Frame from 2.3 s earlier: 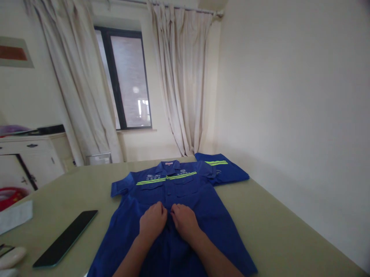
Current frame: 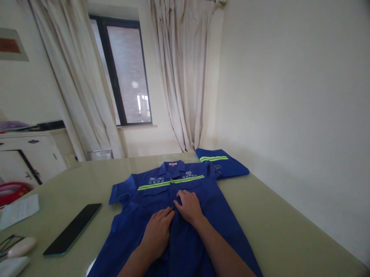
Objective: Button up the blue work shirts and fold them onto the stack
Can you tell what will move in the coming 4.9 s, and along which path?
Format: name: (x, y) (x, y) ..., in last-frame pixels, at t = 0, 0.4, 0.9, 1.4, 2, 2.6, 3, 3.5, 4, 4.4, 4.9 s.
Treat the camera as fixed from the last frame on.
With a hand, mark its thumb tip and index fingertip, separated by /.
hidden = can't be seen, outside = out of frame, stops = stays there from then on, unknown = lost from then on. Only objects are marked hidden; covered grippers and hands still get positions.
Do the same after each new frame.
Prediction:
left hand: (169, 219)/(178, 212) (168, 198)/(173, 197) (171, 197)/(172, 193) (170, 196)/(170, 191) (174, 195)/(173, 192) (169, 200)/(172, 189) (174, 212)/(177, 205) (173, 192)/(175, 193) (171, 193)/(176, 191) (173, 194)/(179, 192) (173, 195)/(178, 188)
right hand: (175, 198)/(176, 196) (176, 201)/(175, 201) (175, 200)/(173, 201) (177, 197)/(175, 200) (176, 197)/(176, 201) (179, 192)/(175, 192) (179, 191)/(177, 191) (178, 193)/(176, 191) (178, 194)/(175, 192) (182, 190)/(179, 189) (179, 194)/(176, 192)

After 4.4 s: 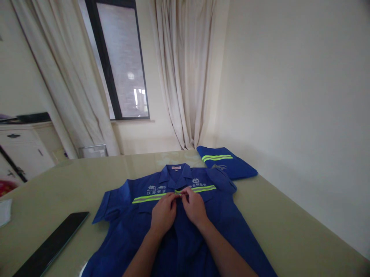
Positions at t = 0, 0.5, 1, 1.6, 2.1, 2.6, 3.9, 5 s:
left hand: (174, 200)/(181, 197) (174, 200)/(180, 192) (177, 200)/(183, 191) (177, 200)/(184, 192) (174, 197)/(179, 190) (174, 198)/(181, 192) (172, 202)/(177, 187) (189, 258)/(199, 240)
right hand: (184, 195)/(180, 193) (181, 199)/(177, 197) (181, 195)/(181, 195) (182, 197)/(182, 196) (182, 196)/(178, 195) (182, 196)/(178, 198) (183, 195)/(177, 196) (226, 192)/(221, 191)

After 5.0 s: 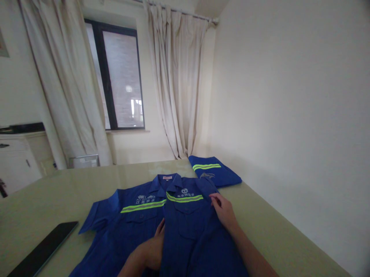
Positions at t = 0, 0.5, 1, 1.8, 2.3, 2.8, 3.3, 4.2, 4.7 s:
blue work shirt with reflective stripe and two chest logos: (169, 229) (166, 231) (126, 187) (120, 187) stops
dark blue work shirt with reflective stripe and one chest logo: (215, 171) (215, 171) (215, 171) (204, 191) (194, 205) (182, 212) (184, 211) (177, 215) (178, 211)
right hand: (212, 198)/(208, 198) (214, 193)/(210, 194) (216, 197)/(214, 189) (185, 219)/(182, 208) (215, 189)/(208, 192) (201, 210)/(199, 197) (201, 212)/(204, 192) (215, 199)/(219, 192) (219, 198)/(216, 200)

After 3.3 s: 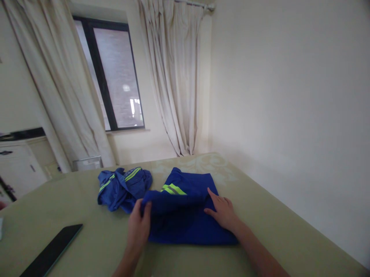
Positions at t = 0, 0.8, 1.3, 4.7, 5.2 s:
dark blue work shirt with reflective stripe and one chest logo: (188, 209) (182, 213) (183, 210) (191, 230) (187, 221)
left hand: (147, 206)/(150, 203) (141, 207)/(144, 212) (153, 218)/(152, 207) (153, 244)/(157, 240) (158, 210)/(156, 203)
right hand: (206, 209)/(207, 189) (220, 195)/(224, 187) (224, 194)/(221, 196) (239, 218)/(241, 223) (205, 198)/(204, 192)

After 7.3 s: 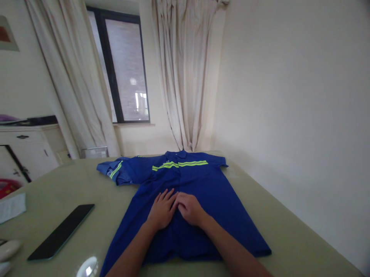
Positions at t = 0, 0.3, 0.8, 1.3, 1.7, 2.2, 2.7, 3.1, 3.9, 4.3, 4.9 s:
left hand: (175, 202)/(178, 193) (165, 203)/(173, 201) (188, 224)/(191, 219) (183, 212)/(185, 211) (187, 227)/(189, 229) (177, 221)/(189, 211) (183, 219)/(188, 212) (182, 214)/(190, 214) (180, 211)/(184, 203) (180, 209)/(185, 206) (180, 204)/(182, 209)
right hand: (180, 207)/(173, 209) (179, 239)/(179, 240) (185, 200)/(191, 214) (184, 209)/(188, 210) (191, 195)/(194, 201) (186, 216)/(183, 204) (188, 207)/(187, 204) (190, 204)/(187, 207) (183, 211)/(184, 211) (184, 209)/(184, 210) (184, 212)/(183, 214)

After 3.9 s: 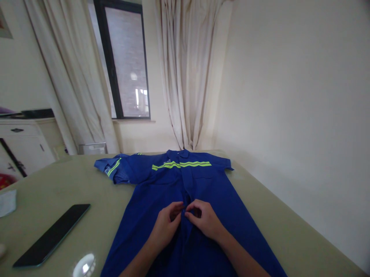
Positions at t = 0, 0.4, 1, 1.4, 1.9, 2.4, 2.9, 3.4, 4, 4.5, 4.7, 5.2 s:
dark blue work shirt with reflective stripe and one chest logo: (186, 202) (186, 201) (185, 200) (185, 200) (185, 201) (185, 202) (188, 202) (187, 212) (190, 209) (189, 210) (192, 211) (192, 213)
left hand: (182, 213)/(186, 205) (183, 211)/(188, 208) (183, 206)/(185, 211) (182, 207)/(183, 216) (179, 209)/(183, 214) (176, 207)/(182, 204) (190, 240)/(198, 223) (184, 247)/(194, 231) (184, 204)/(186, 208) (185, 200)/(190, 203) (194, 209)/(195, 202) (196, 222)/(199, 212)
right hand: (186, 214)/(186, 214) (186, 211)/(186, 212) (187, 215)/(185, 217) (186, 213)/(185, 215) (186, 212)/(184, 216) (185, 208)/(185, 211) (202, 208)/(194, 202) (197, 202)/(189, 199) (190, 207)/(188, 209) (193, 202)/(191, 198) (201, 198)/(194, 193) (192, 195)/(188, 196)

